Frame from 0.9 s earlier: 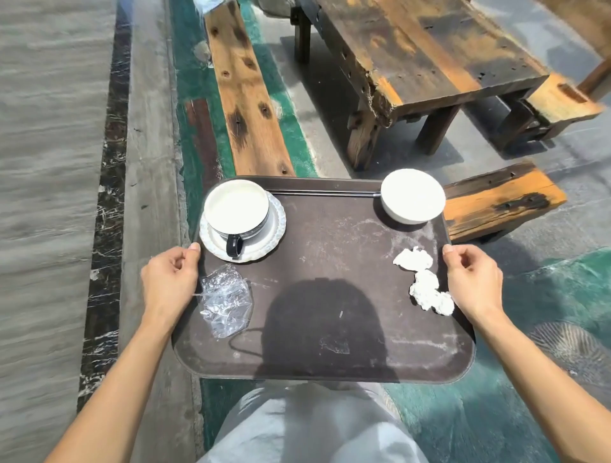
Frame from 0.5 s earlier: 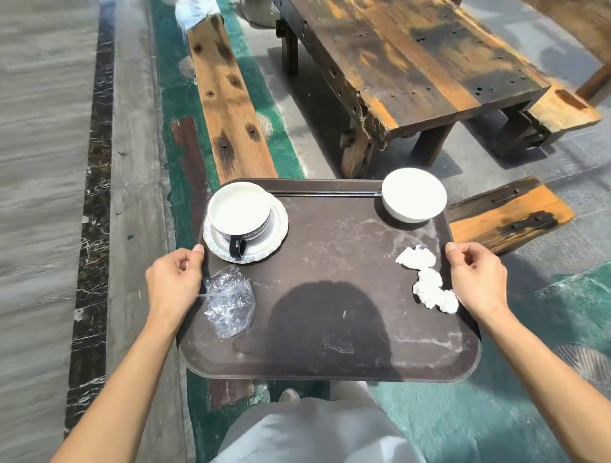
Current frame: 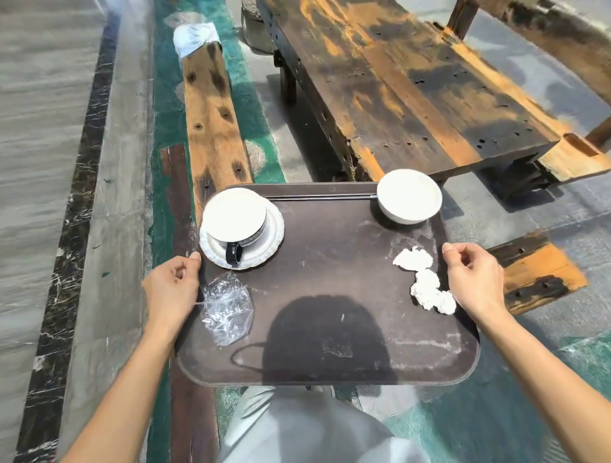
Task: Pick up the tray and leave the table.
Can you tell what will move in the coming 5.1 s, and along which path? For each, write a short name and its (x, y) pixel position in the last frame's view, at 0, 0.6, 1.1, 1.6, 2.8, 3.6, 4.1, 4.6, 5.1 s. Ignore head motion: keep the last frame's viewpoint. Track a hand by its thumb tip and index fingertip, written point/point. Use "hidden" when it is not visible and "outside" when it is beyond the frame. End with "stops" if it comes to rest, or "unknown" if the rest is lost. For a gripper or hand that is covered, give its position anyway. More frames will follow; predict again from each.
brown serving tray with dishes: (327, 283) (328, 176) (328, 142) (358, 115) (408, 60) (402, 79) (392, 114) (392, 122) (392, 123)
left hand: (196, 252)/(200, 275) (230, 146)/(229, 167) (239, 114)/(240, 133) (276, 90)/(273, 110) (359, 23)/(350, 37) (378, 46)/(369, 54) (372, 82)/(363, 88) (374, 89)/(365, 95) (371, 91)/(367, 95)
right hand: (451, 243)/(444, 252) (425, 157)/(421, 166) (417, 125)/(414, 134) (441, 99)/(436, 107) (485, 70)/(480, 78) (451, 105)/(448, 111) (433, 144)/(429, 148) (430, 153)/(428, 158) (430, 154)/(429, 159)

